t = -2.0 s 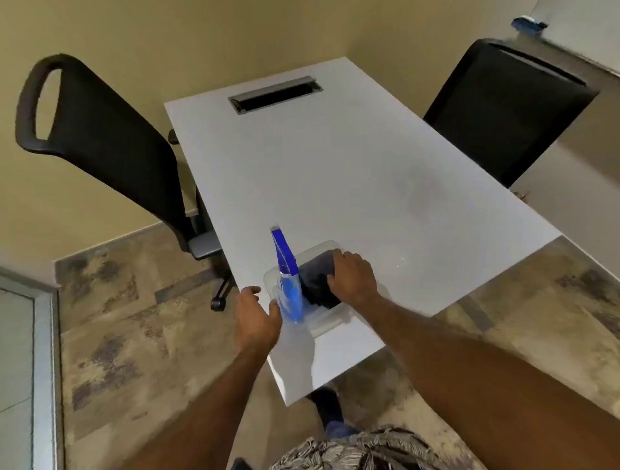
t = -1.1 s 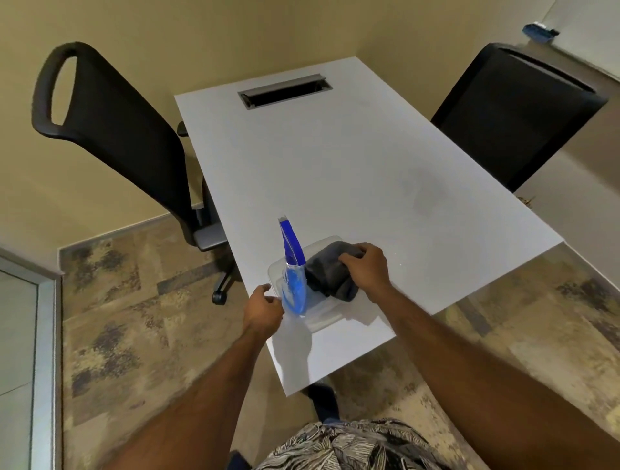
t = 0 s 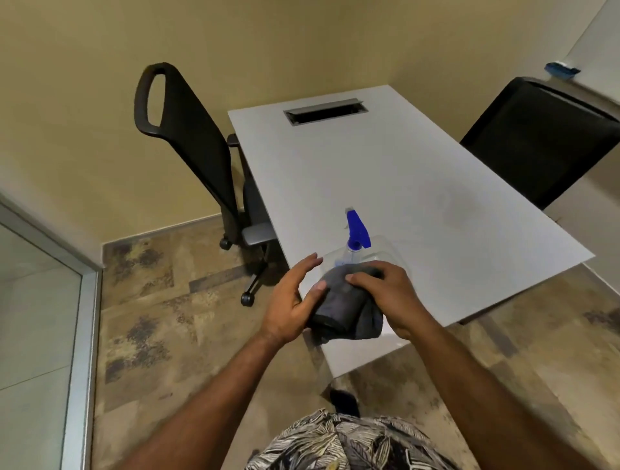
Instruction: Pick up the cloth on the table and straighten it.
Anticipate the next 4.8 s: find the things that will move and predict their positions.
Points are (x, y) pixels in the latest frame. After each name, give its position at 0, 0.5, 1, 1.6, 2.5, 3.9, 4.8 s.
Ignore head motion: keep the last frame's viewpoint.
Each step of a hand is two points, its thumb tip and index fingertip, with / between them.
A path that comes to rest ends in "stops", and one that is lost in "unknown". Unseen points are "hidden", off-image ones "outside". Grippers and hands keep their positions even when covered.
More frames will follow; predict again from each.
grey and green cloth: (346, 303) (272, 302) (247, 301) (239, 303) (241, 306) (239, 296) (222, 305)
left hand: (324, 279)/(322, 256) (250, 264)/(281, 270) (193, 274)/(238, 271) (209, 310)/(223, 294) (225, 308)/(241, 297) (176, 280)/(215, 283) (202, 305)/(219, 283)
right hand: (351, 272)/(351, 268) (268, 268)/(272, 260) (273, 267)/(270, 270) (267, 254)/(265, 255) (269, 269)/(265, 279) (252, 250)/(238, 251) (290, 264)/(292, 256)

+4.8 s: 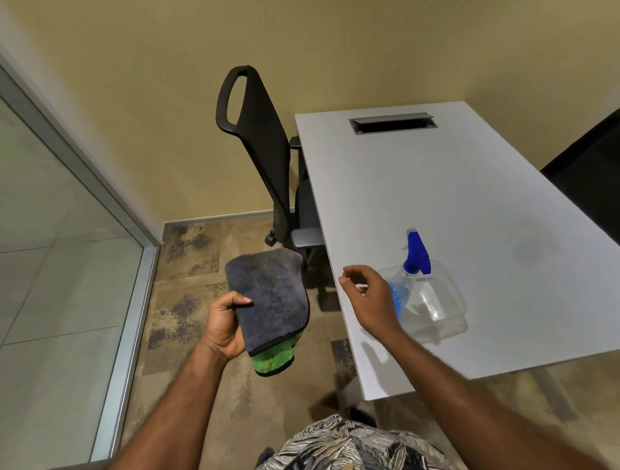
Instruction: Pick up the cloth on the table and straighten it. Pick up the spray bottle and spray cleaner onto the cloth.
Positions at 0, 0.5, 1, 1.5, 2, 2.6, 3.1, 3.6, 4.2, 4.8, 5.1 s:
blue spray bottle: (406, 275) (406, 275) (406, 280) (418, 276) (372, 354) (376, 358) (386, 316) (423, 276) (405, 280) (401, 285) (402, 285)
left hand: (252, 301)/(271, 282) (258, 301)/(273, 281) (259, 302)/(275, 282) (251, 296)/(267, 273) (248, 298)/(267, 275) (245, 297)/(262, 271) (249, 295)/(265, 270) (252, 300)/(270, 275) (253, 307)/(270, 283) (248, 304)/(264, 279) (241, 304)/(259, 279)
right hand: (342, 276)/(344, 269) (402, 283)/(431, 272) (393, 258)/(395, 246) (386, 241)/(389, 241) (328, 321)/(343, 323) (330, 327)/(343, 327) (373, 291)/(369, 277) (423, 231)/(428, 220) (403, 246)/(409, 238) (390, 259)/(415, 240) (404, 299)/(432, 281)

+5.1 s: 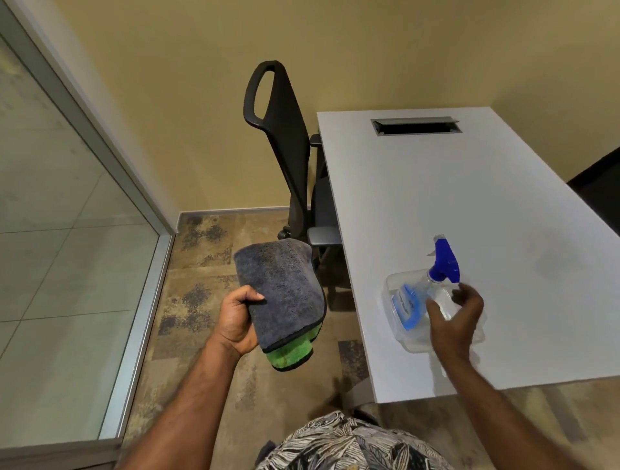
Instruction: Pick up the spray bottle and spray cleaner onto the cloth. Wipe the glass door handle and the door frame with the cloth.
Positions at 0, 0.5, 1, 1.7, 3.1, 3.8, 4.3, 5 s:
grey and green cloth: (283, 300) (243, 313) (141, 345) outside outside hidden hidden hidden
left hand: (264, 297)/(282, 274) (218, 309)/(240, 287) (95, 348)/(120, 324) outside unknown
right hand: (425, 304)/(454, 288) (294, 301)/(304, 287) (178, 302)/(165, 313) (15, 360)/(27, 368) outside unknown

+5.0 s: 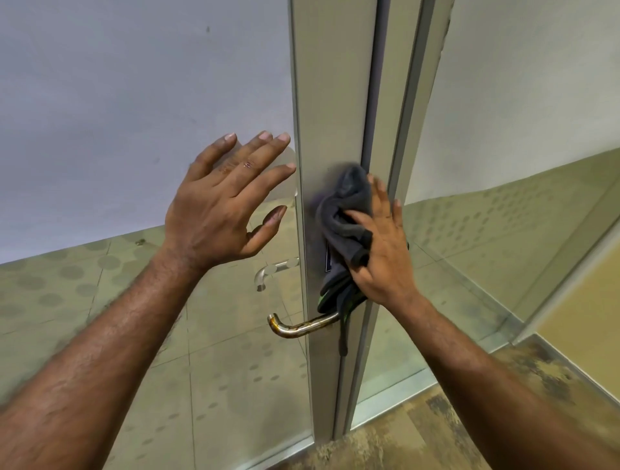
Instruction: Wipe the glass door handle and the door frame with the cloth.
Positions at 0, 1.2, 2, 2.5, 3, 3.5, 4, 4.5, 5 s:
grey and green cloth: (346, 237) (341, 239) (328, 252) (334, 268) (332, 253) (333, 220) (374, 287) (350, 282) (342, 282)
left hand: (280, 198)/(281, 153) (274, 192)/(280, 155) (273, 192)/(278, 158) (272, 191)/(277, 159) (271, 189)/(275, 160) (272, 193)/(277, 155) (272, 194)/(276, 156) (274, 205)/(274, 170) (280, 229)/(277, 195)
right hand: (340, 240)/(343, 202) (332, 244)/(346, 194) (307, 271)/(316, 214) (333, 272)/(344, 231) (331, 270)/(339, 221) (324, 230)/(327, 182) (349, 300)/(327, 277) (338, 298)/(317, 272) (338, 293)/(322, 258)

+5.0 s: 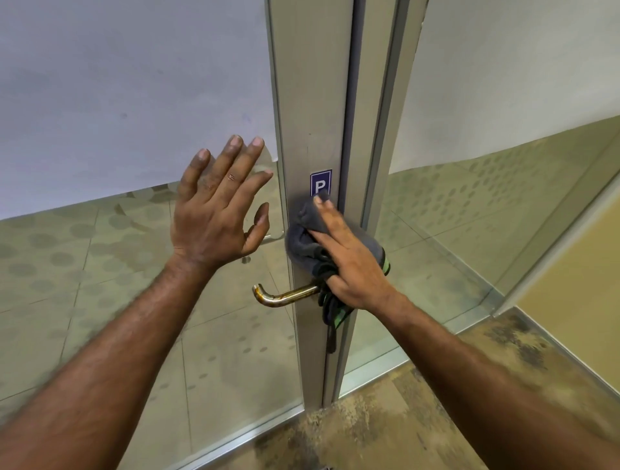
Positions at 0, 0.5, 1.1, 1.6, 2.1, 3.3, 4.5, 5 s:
grey and green cloth: (326, 252) (355, 275) (339, 298) (330, 306) (331, 311) (338, 322) (313, 294) (313, 306)
left hand: (261, 197)/(257, 160) (260, 195)/(257, 162) (262, 196)/(256, 167) (262, 197)/(257, 170) (259, 195)/(254, 172) (259, 196)/(254, 174) stops
right hand: (322, 263)/(306, 228) (358, 268)/(353, 235) (338, 287)/(337, 261) (326, 303)/(335, 270) (329, 307)/(334, 274) (367, 289)/(343, 288) (309, 307)/(303, 263) (307, 308)/(314, 259)

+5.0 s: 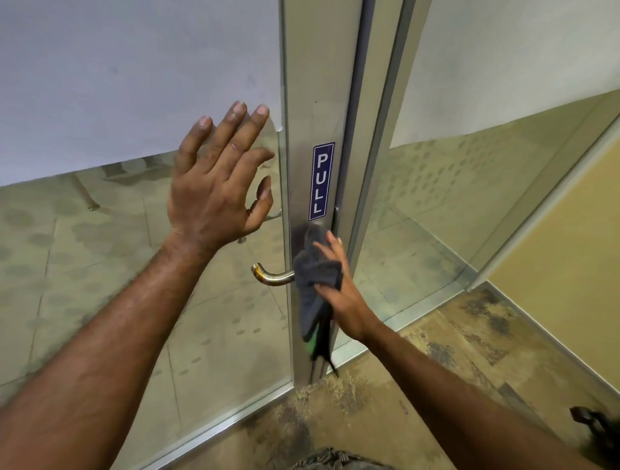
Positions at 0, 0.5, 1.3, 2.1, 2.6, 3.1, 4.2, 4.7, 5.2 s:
grey and green cloth: (316, 283) (304, 277) (290, 286) (298, 288) (303, 297) (279, 321) (291, 293) (301, 278) (315, 277)
right hand: (309, 286)/(316, 237) (271, 297)/(285, 249) (246, 306)/(264, 260) (271, 310)/(256, 268) (320, 272)/(304, 275) (303, 279)/(288, 282) (234, 304)/(253, 259) (274, 308)/(254, 274) (308, 263)/(326, 243)

